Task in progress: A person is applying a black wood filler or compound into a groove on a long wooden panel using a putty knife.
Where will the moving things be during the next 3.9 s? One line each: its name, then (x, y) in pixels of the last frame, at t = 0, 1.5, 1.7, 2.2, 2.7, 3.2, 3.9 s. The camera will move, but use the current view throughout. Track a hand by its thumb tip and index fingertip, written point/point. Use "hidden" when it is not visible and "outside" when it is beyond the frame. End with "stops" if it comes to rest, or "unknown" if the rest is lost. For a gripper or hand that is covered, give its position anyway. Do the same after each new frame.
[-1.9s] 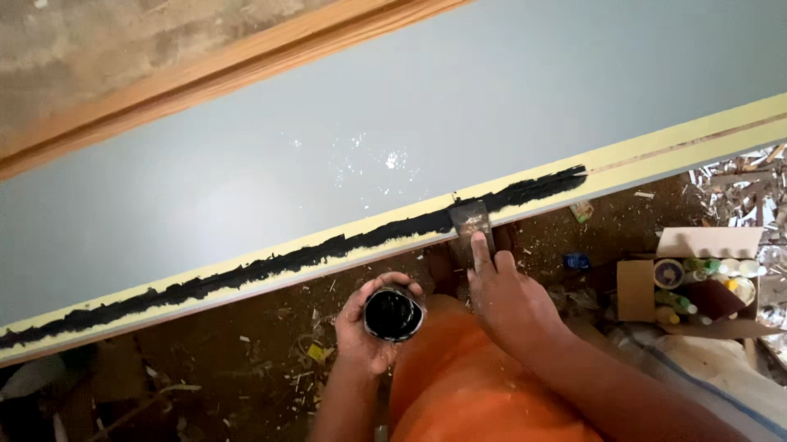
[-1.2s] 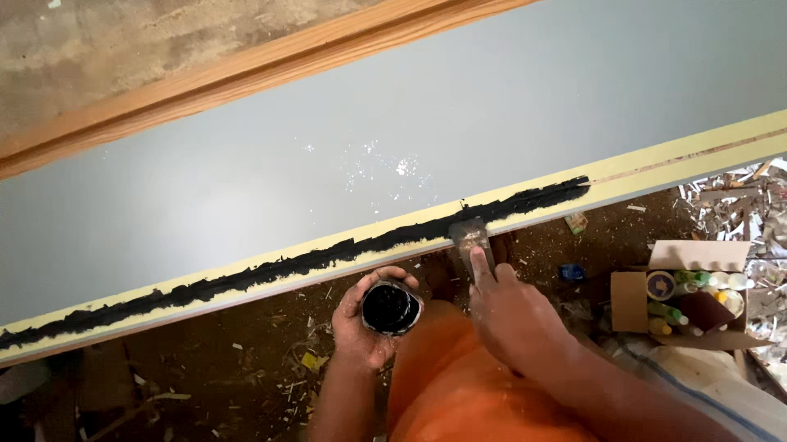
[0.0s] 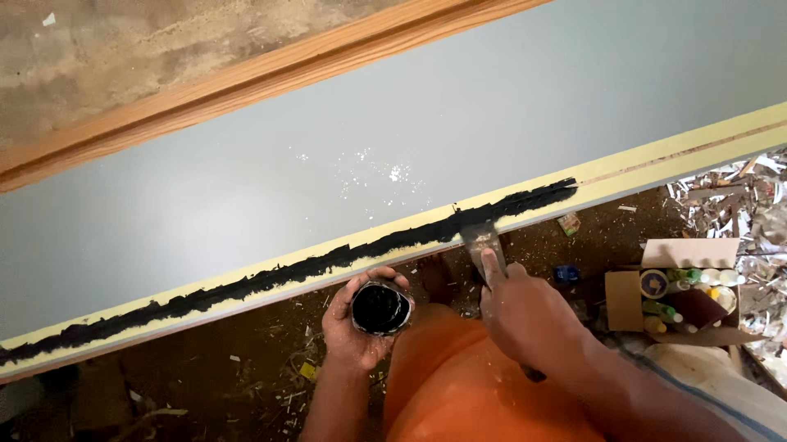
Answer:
small round can of black filler: (380, 307) (366, 316) (359, 320) (399, 371) (506, 385) stops
putty knife with black and red handle: (502, 295) (484, 307) (531, 249) (489, 127) (432, 152) (423, 143) (416, 148)
left hand: (355, 282)/(391, 275) (340, 291)/(377, 283) (329, 300)/(368, 289) (361, 361)/(393, 335) (469, 394)/(483, 353) (478, 404)/(486, 360) (473, 401)/(481, 355)
right hand: (485, 294)/(490, 249) (484, 316)/(466, 262) (529, 258)/(509, 213) (476, 179)/(486, 159) (449, 199)/(436, 167) (438, 192)/(431, 154) (428, 198)/(421, 162)

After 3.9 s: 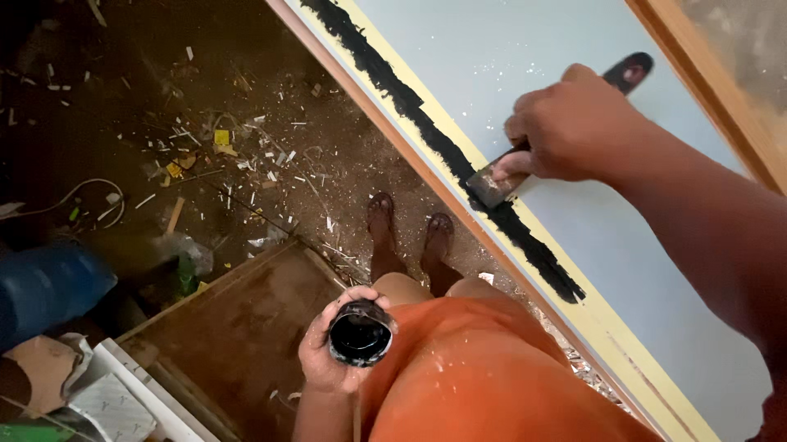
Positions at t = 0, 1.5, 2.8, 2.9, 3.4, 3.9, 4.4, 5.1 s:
small round can of black filler: (360, 334) (362, 334) (374, 333) (377, 332) (374, 333) (374, 332) (371, 333) (369, 337)
putty knife with black and red handle: (552, 136) (577, 128) (616, 170) (595, 171) (570, 144) (561, 147) (574, 145) (574, 136)
left hand: (328, 309)/(372, 296) (329, 309)/(372, 295) (344, 304)/(388, 292) (345, 305)/(388, 292) (343, 308)/(385, 294) (342, 304)/(385, 293) (340, 307)/(383, 293) (337, 308)/(382, 295)
right hand: (501, 174)/(536, 149) (512, 157)/(564, 143) (545, 193)/(602, 188) (529, 197)/(580, 186) (509, 182)/(561, 156) (501, 179)/(558, 157) (518, 168)/(569, 148) (513, 158)/(565, 144)

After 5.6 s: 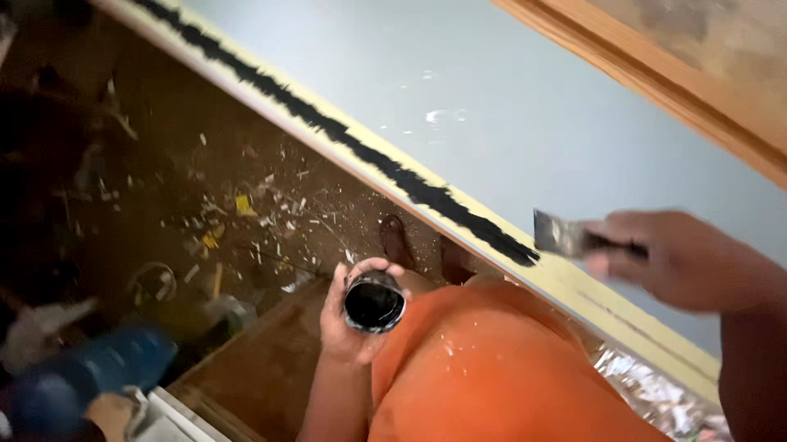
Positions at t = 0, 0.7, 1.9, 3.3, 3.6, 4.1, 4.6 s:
small round can of black filler: (374, 302) (440, 279) (479, 307) (425, 264) (418, 265) stops
putty knife with black and red handle: (617, 246) (510, 376) (541, 408) (502, 305) (488, 305) (499, 310) (490, 329)
left hand: (340, 269)/(385, 266) (428, 233)/(457, 247) (481, 259)/(507, 291) (437, 228)/(456, 254) (432, 230)/(451, 256) (426, 224)/(448, 250) (427, 225)/(449, 252)
right hand: (591, 253)/(606, 252) (511, 395)/(485, 337) (544, 401)/(529, 348) (490, 299)/(519, 283) (471, 295)/(507, 287) (493, 295)/(511, 281) (482, 307)/(501, 296)

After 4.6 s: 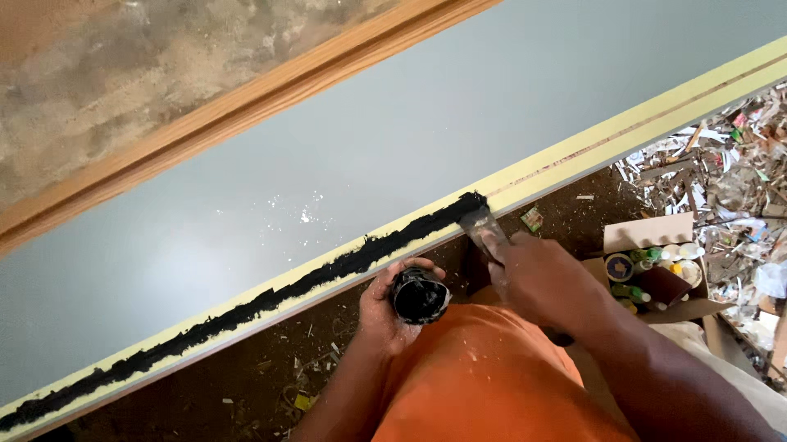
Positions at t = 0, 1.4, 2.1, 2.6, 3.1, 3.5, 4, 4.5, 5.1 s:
putty knife with black and red handle: (512, 270) (520, 267) (527, 256) (514, 266) (510, 257) (512, 255) (514, 263) (520, 255) (527, 261)
right hand: (487, 266)/(490, 243) (501, 261)/(511, 255) (512, 262)/(523, 256) (496, 261)/(504, 251) (492, 256)/(496, 233) (499, 256)/(509, 242) (496, 262)/(507, 257) (505, 251)/(499, 229) (508, 257)/(508, 246)

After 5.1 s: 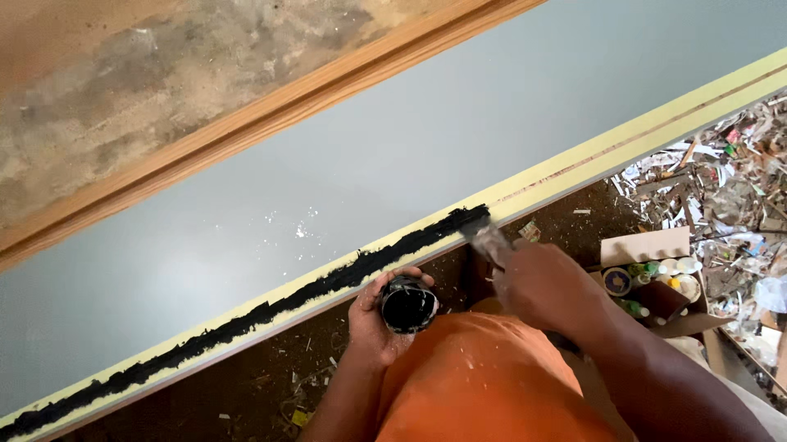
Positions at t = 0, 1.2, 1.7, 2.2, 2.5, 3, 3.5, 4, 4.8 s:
putty knife with black and red handle: (516, 277) (486, 290) (515, 256) (515, 263) (518, 272) (503, 274) (533, 255) (518, 256) (521, 261)
right hand: (498, 273)/(498, 262) (483, 295)/(474, 264) (500, 265)/(500, 230) (495, 258)/(496, 223) (504, 275)/(504, 250) (498, 282)/(500, 277) (521, 254)/(510, 211) (503, 256)/(495, 220) (524, 274)/(509, 237)

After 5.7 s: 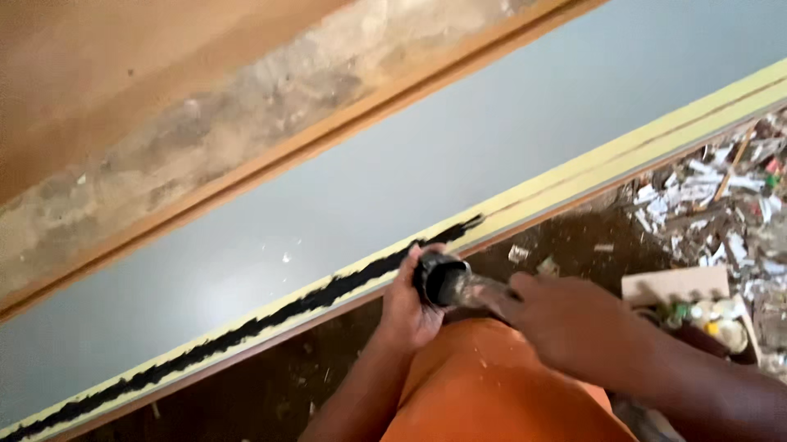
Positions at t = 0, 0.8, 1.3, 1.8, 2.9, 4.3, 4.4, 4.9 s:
small round can of black filler: (440, 279) (522, 273) (499, 269) (465, 266) (389, 264) (386, 272) stops
putty knife with black and red handle: (514, 303) (638, 284) (585, 275) (536, 275) (513, 267) (529, 262) (528, 264) (520, 278)
left hand: (415, 249)/(443, 250) (493, 248)/(523, 248) (477, 240)/(496, 244) (442, 236)/(466, 238) (364, 243)/(392, 236) (362, 252)/(393, 244) (365, 252)/(395, 244) (369, 251)/(399, 242)
right hand: (523, 327)/(479, 291) (624, 283)/(573, 267) (582, 277)/(540, 253) (534, 264)/(507, 265) (501, 272)/(498, 245) (514, 265)/(518, 242) (513, 271)/(518, 248) (504, 276)/(513, 256)

